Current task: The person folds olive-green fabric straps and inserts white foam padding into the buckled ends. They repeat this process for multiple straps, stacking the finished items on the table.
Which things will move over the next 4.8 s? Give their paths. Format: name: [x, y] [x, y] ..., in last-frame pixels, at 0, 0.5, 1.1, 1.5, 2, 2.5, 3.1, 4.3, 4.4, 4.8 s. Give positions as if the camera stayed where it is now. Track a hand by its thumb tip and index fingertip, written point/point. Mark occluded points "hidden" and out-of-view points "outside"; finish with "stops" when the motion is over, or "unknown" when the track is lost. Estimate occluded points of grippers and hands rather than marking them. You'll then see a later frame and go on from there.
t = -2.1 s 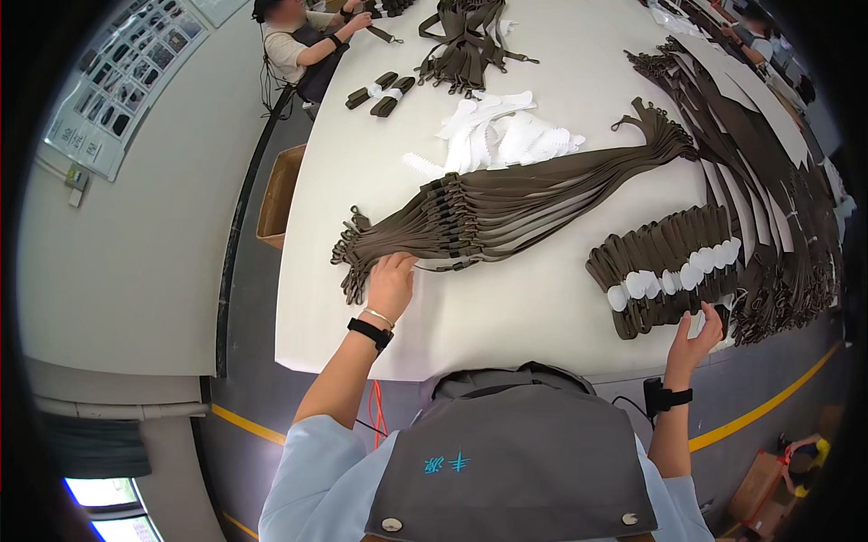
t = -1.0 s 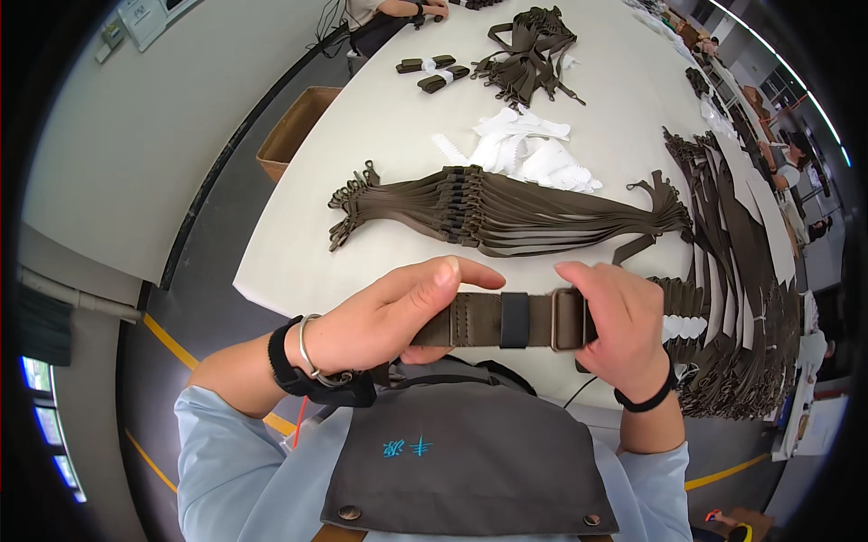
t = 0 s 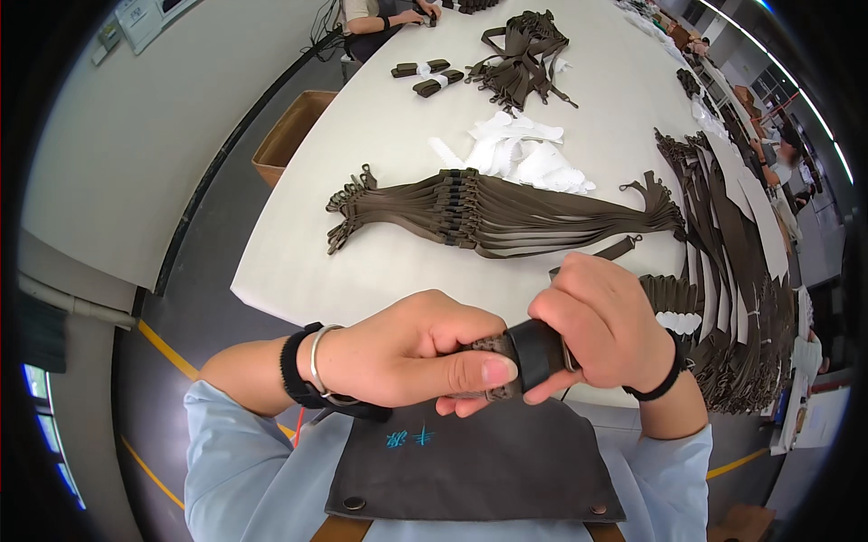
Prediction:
olive-green fabric strap: [536, 352] [519, 260] [525, 229] [540, 181] [550, 168] [543, 171] [534, 171] [628, 154] [601, 173] [553, 263]
left hand: [505, 357]/[479, 390] [496, 254]/[501, 297] [515, 272]/[545, 247] [541, 142]/[559, 141] [539, 80]/[566, 91] [527, 91]/[559, 94] [522, 73]/[554, 73] [575, 246]/[577, 266] [580, 229]/[586, 255] [537, 235]/[564, 275]
right hand: [519, 391]/[533, 307] [522, 291]/[513, 225] [514, 247]/[521, 227] [504, 223]/[496, 213] [509, 234]/[511, 230] [498, 227]/[511, 243] [499, 235]/[501, 249] [599, 168]/[591, 186] [580, 205]/[593, 177] [581, 282]/[615, 238]

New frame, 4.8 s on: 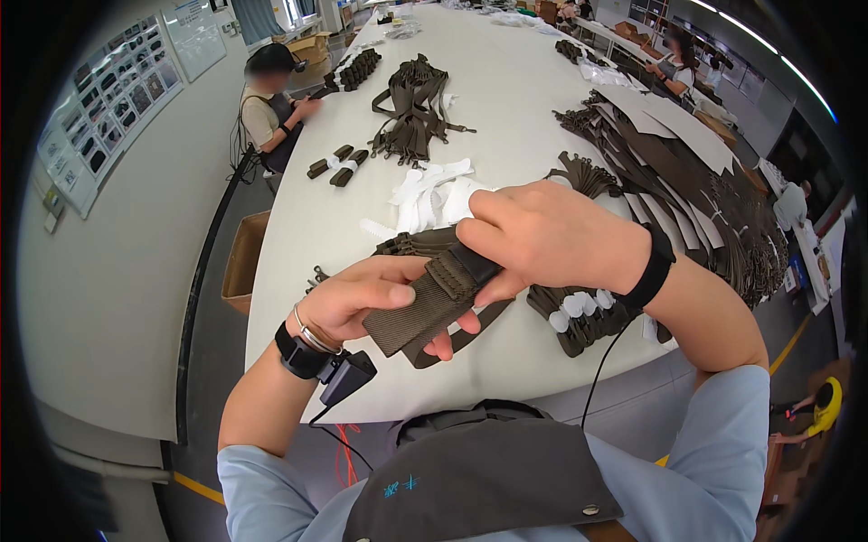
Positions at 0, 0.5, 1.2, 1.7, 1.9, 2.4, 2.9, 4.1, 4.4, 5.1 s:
olive-green fabric strap: [448, 285] [462, 327] [484, 336] [485, 344] [478, 320] [516, 260] [453, 282] [467, 277] [427, 255] [490, 237]
left hand: [404, 274]/[467, 289] [470, 339]/[468, 347] [445, 376]/[446, 393] [483, 344]/[486, 367] [474, 325]/[478, 347] [463, 315]/[442, 291] [439, 222]/[477, 211] [472, 266]/[489, 271] [420, 194]/[443, 194] [477, 287]/[483, 296]
right hand: [487, 286]/[490, 240] [504, 291]/[502, 283] [531, 293]/[523, 284] [512, 305]/[508, 299] [513, 281]/[484, 268] [497, 258]/[479, 266] [435, 312]/[441, 316] [457, 333]/[444, 327] [468, 297]/[471, 203] [470, 236]/[455, 227]

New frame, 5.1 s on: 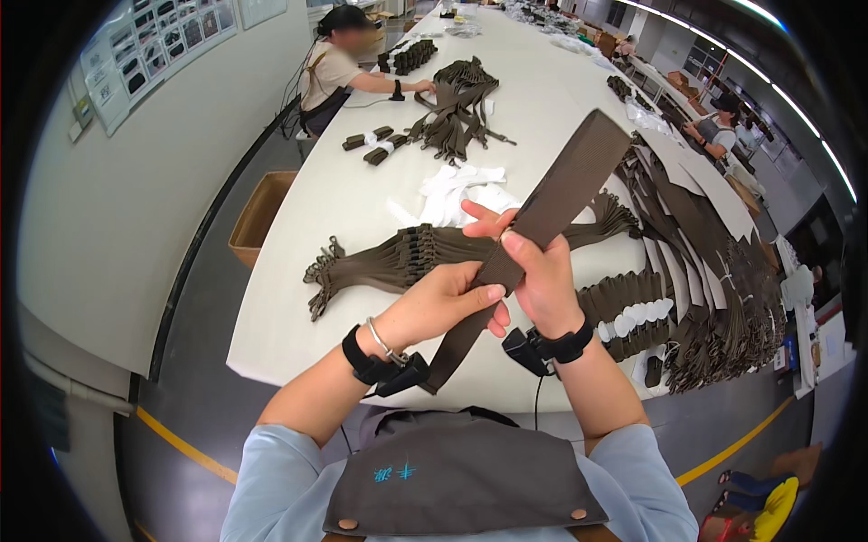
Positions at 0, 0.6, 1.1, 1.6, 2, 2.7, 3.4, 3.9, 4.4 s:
olive-green fabric strap: [522, 244] [522, 215] [496, 328] [488, 348] [450, 361] [427, 362] [423, 359] [431, 364] [430, 365]
left hand: [499, 288]/[501, 298] [485, 306]/[478, 290] [419, 356]/[416, 356] [421, 388]/[418, 379] [420, 385]/[421, 371] [410, 384]/[404, 372] [405, 378]/[398, 370] [428, 375]/[433, 349] [423, 388]/[418, 376]
right hand: [506, 237]/[493, 226] [489, 233]/[493, 232] [487, 341]/[501, 343] [481, 351]/[495, 355] [448, 375]/[468, 361] [445, 377]/[451, 363] [446, 375]/[447, 362] stops

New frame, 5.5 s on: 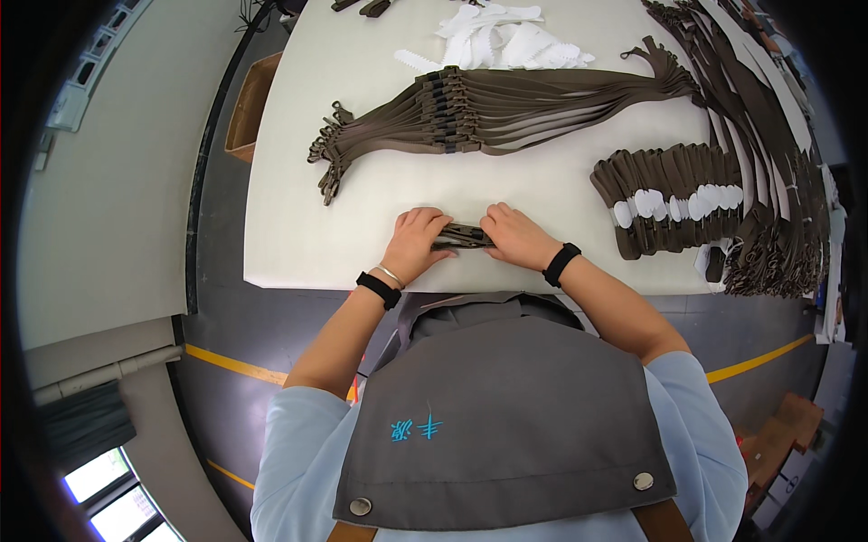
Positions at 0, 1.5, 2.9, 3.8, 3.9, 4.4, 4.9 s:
olive-green fabric strap: [461, 236] [472, 228] [471, 228] [457, 211] [456, 212] [456, 224] [449, 223]
left hand: [449, 251]/[451, 219] [471, 241]/[477, 221] [453, 241]/[462, 209] [447, 225]/[449, 207] [447, 227]/[449, 207] [441, 242]/[450, 217] [432, 236]/[438, 216]
right hand: [490, 252]/[490, 232] [492, 245]/[488, 223] [496, 240]/[493, 219] [482, 157]/[490, 149] [508, 104]/[512, 102] [524, 52]/[537, 63] [522, 46]/[528, 59]

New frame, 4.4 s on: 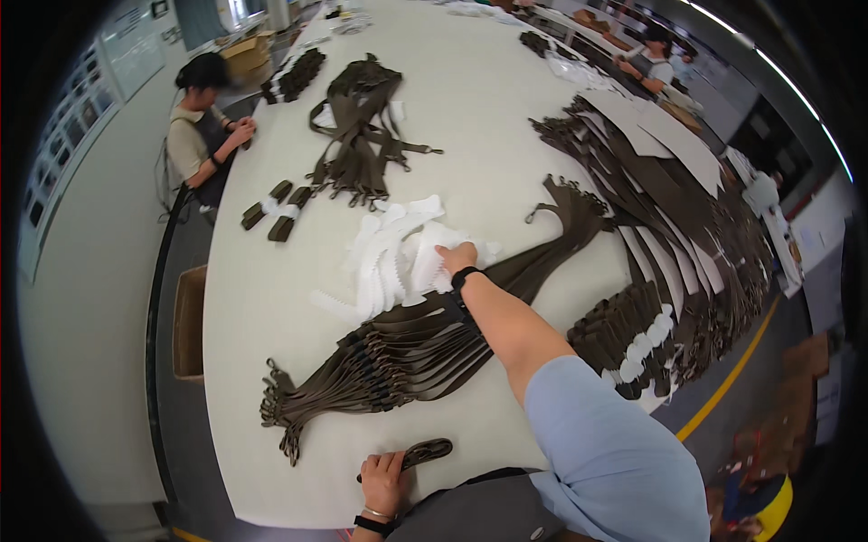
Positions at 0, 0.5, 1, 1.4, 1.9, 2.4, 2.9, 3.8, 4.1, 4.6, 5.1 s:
olive-green fabric strap: [411, 457] [404, 455] [406, 457] [403, 426] [395, 437] [411, 452] [415, 466] [450, 493] [454, 493] [454, 498] [465, 499]
white serrated foam strip: [431, 260] [419, 257] [431, 255] [429, 252] [415, 302] [386, 442] [445, 492] [453, 491] [456, 491] [459, 496] [462, 496]
left hand: [402, 473]/[403, 453] [393, 470]/[393, 453] [401, 471]/[399, 453] [409, 468]/[405, 452] [395, 454]/[386, 441] [409, 476]/[380, 442] [409, 486]/[396, 460] [450, 502]/[441, 475] [455, 506]/[447, 477] [456, 506]/[445, 479] [456, 512]/[445, 478]
right hand: [434, 247]/[448, 252] [431, 242]/[440, 251] [448, 239]/[455, 254] [438, 228]/[438, 240] [396, 275]/[390, 273] [413, 446]/[403, 443] [473, 484]/[447, 488] [449, 488]/[461, 481] [449, 477]/[464, 472] [454, 490]/[464, 477] [455, 478]/[459, 474]

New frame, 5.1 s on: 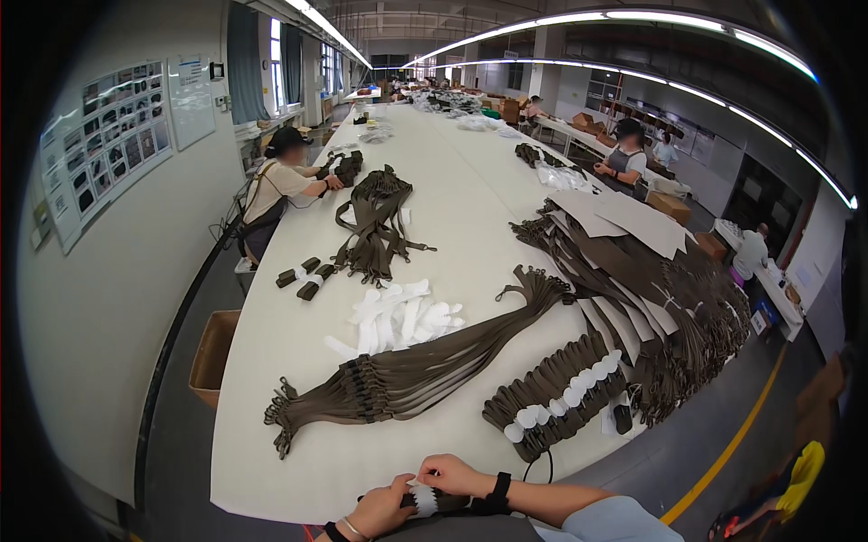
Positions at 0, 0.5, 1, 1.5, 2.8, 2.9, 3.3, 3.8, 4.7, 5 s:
olive-green fabric strap: [426, 501] [426, 494] [423, 492] [422, 488] [427, 487] [433, 478] [558, 408] [564, 408] [566, 408] [560, 410]
white serrated foam strip: [423, 499] [424, 494] [423, 490] [420, 485] [427, 484] [434, 476] [555, 400] [561, 403] [564, 406] [558, 408]
left hand: [417, 512]/[409, 477] [416, 504]/[414, 483] [418, 504]/[415, 484] [417, 472]/[413, 472] [424, 469]/[427, 473] [427, 463]/[432, 463] [400, 463]/[404, 463] [395, 472]/[401, 473] [368, 448]/[367, 440] [347, 432]/[346, 422]
right hand: [418, 481]/[423, 480] [420, 484]/[420, 479] [430, 505]/[425, 489] [428, 500]/[434, 488] [436, 495]/[431, 481] [440, 488]/[437, 472] [547, 416]/[559, 407] [555, 418]/[575, 407] [562, 413]/[581, 395] [499, 430]/[498, 420]

